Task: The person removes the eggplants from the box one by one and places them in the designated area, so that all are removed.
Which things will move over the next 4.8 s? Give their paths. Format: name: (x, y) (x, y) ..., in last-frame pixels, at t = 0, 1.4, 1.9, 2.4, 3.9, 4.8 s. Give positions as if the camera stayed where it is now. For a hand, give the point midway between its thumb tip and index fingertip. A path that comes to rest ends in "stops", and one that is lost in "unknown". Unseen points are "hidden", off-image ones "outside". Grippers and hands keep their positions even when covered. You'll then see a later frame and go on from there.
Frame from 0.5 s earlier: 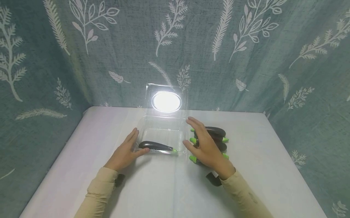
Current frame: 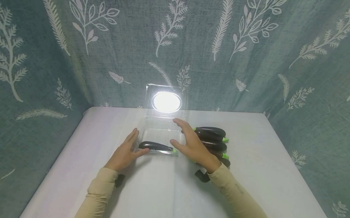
dark purple eggplant with green stem: (157, 147) (157, 146) (157, 145) (157, 145) (159, 140) (169, 132)
right hand: (167, 130) (149, 140) (149, 144) (150, 145) (153, 139) (163, 132)

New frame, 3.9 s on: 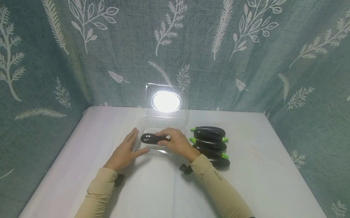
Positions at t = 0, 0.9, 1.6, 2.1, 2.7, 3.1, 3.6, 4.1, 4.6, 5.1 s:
dark purple eggplant with green stem: (159, 140) (169, 131) (189, 136) (199, 142) (209, 150) (208, 159) (209, 169) stops
right hand: (152, 139) (163, 132) (183, 137) (193, 143) (202, 151) (201, 160) (200, 168) stops

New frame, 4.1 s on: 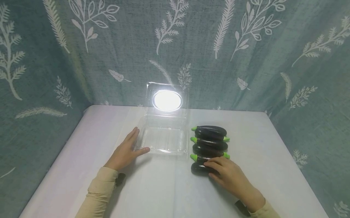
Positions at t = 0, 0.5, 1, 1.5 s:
right hand: (202, 168) (204, 168) (204, 167) (211, 158)

